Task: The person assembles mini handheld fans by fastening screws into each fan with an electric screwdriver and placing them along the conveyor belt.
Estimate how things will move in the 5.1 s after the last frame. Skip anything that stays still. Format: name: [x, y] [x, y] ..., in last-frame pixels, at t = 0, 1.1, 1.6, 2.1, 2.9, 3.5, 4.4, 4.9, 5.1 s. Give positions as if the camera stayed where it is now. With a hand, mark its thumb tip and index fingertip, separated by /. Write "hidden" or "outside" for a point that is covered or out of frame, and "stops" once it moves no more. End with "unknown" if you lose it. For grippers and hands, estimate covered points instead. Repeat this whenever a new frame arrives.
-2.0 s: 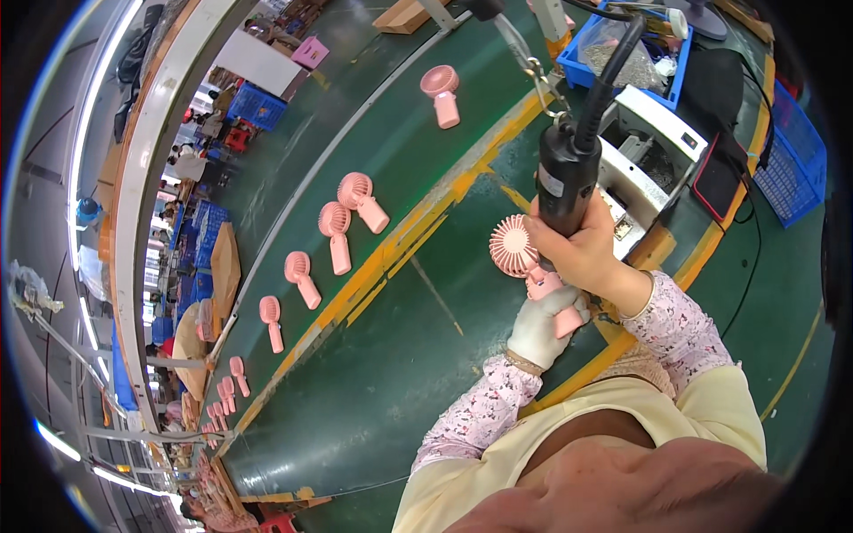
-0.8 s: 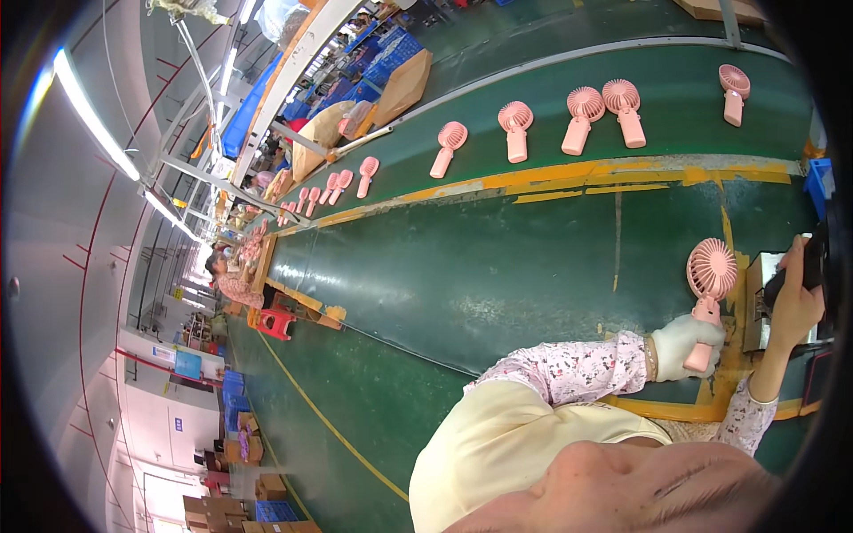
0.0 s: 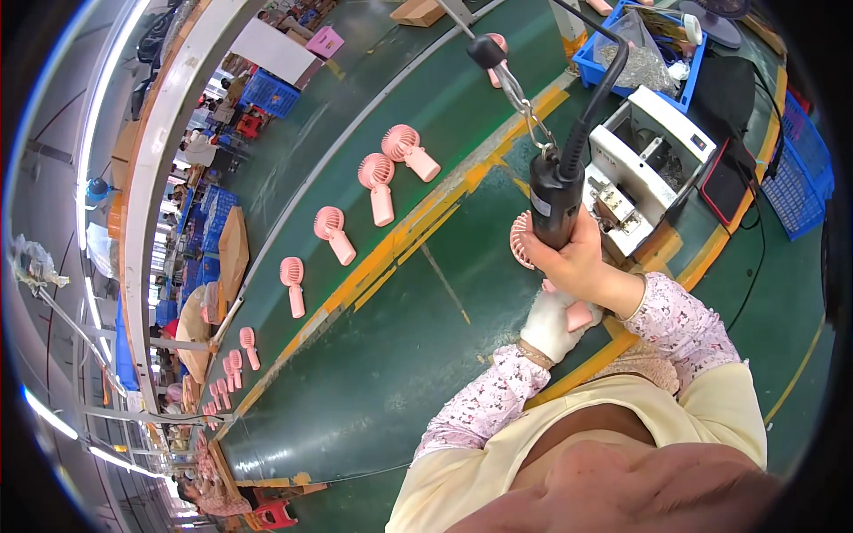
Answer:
black electric screwdriver: [556, 200] [541, 207] [586, 205] [627, 204] [561, 204] [621, 140] [557, 199] [600, 205] [552, 220]
pink mini handheld fan: [549, 277] [518, 64] stops
pink mini handheld fan: [409, 152] [408, 149] [465, 306] [530, 278] [542, 265] [557, 261] [541, 277] [521, 111] [521, 42]
pink mini handheld fan: [378, 187] [378, 187] [378, 187] [378, 187] [378, 187] [378, 187] [378, 187] [378, 187] [465, 94]
left hand: [594, 314]/[595, 292] [439, 168]/[433, 164] [562, 272]/[552, 260] [597, 281]/[589, 273] [585, 310]/[591, 295] [572, 278]/[575, 273] [602, 314]/[598, 287] [512, 146]/[519, 150] [496, 100]/[465, 101]

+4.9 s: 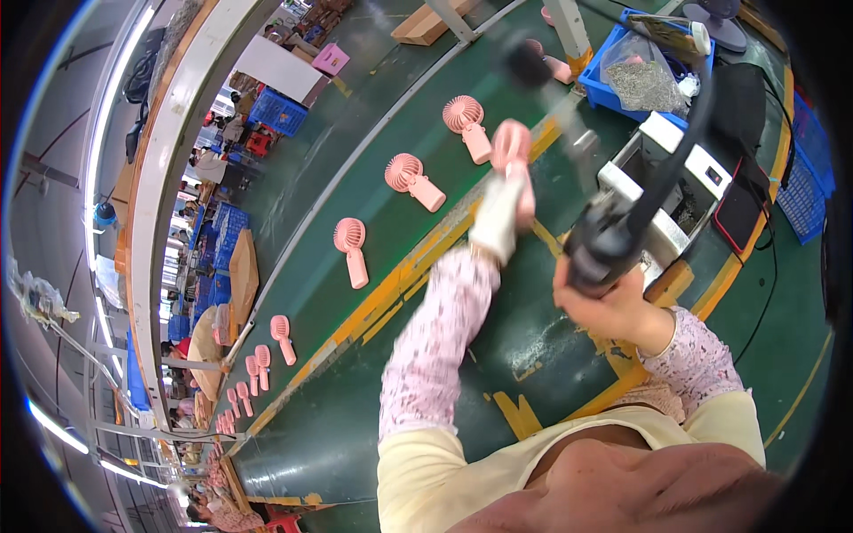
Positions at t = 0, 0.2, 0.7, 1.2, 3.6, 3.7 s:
black electric screwdriver: [602, 251] [552, 267] [547, 254] [580, 220] [584, 232] [562, 248]
pink mini handheld fan: [513, 165] [512, 84] [512, 84] [512, 84] hidden hidden
pink mini handheld fan: [469, 128] [464, 122] [438, 205] [429, 291] [550, 314] [548, 319]
pink mini handheld fan: [414, 181] [414, 181] [403, 225] [383, 330] stops
left hand: [513, 179]/[522, 180] [497, 125]/[465, 128] [434, 246]/[412, 243] [458, 317]/[430, 293] [608, 354]/[607, 332] [600, 355]/[601, 335]
right hand: [550, 303]/[559, 260] [533, 311]/[543, 248] [531, 302]/[537, 242] [545, 258]/[564, 205] [536, 284]/[546, 237] [524, 290]/[538, 255]

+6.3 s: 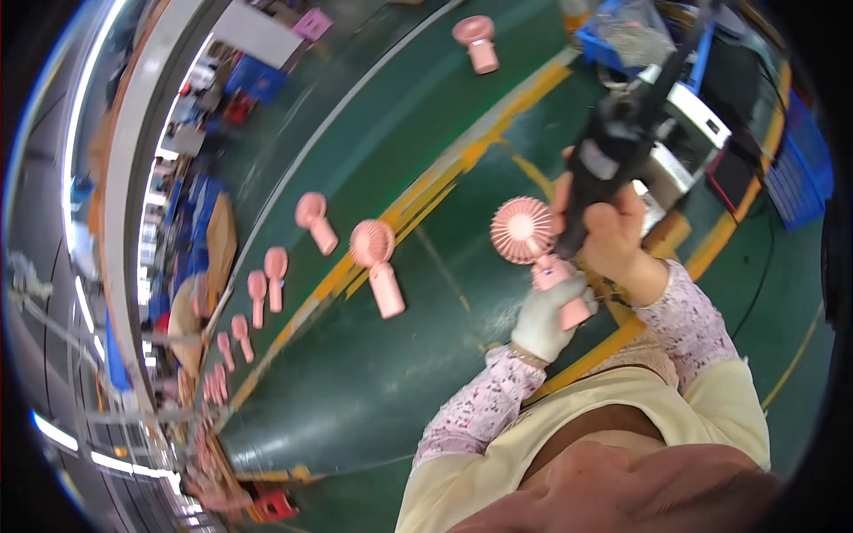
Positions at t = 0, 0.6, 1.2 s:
black electric screwdriver: [604, 160] [560, 189] [620, 129]
left hand: [587, 300]/[591, 289] [584, 301]/[589, 294] [570, 271]/[573, 261]
right hand: [593, 205]/[573, 164] [547, 232]/[540, 188] [579, 177]/[602, 118]

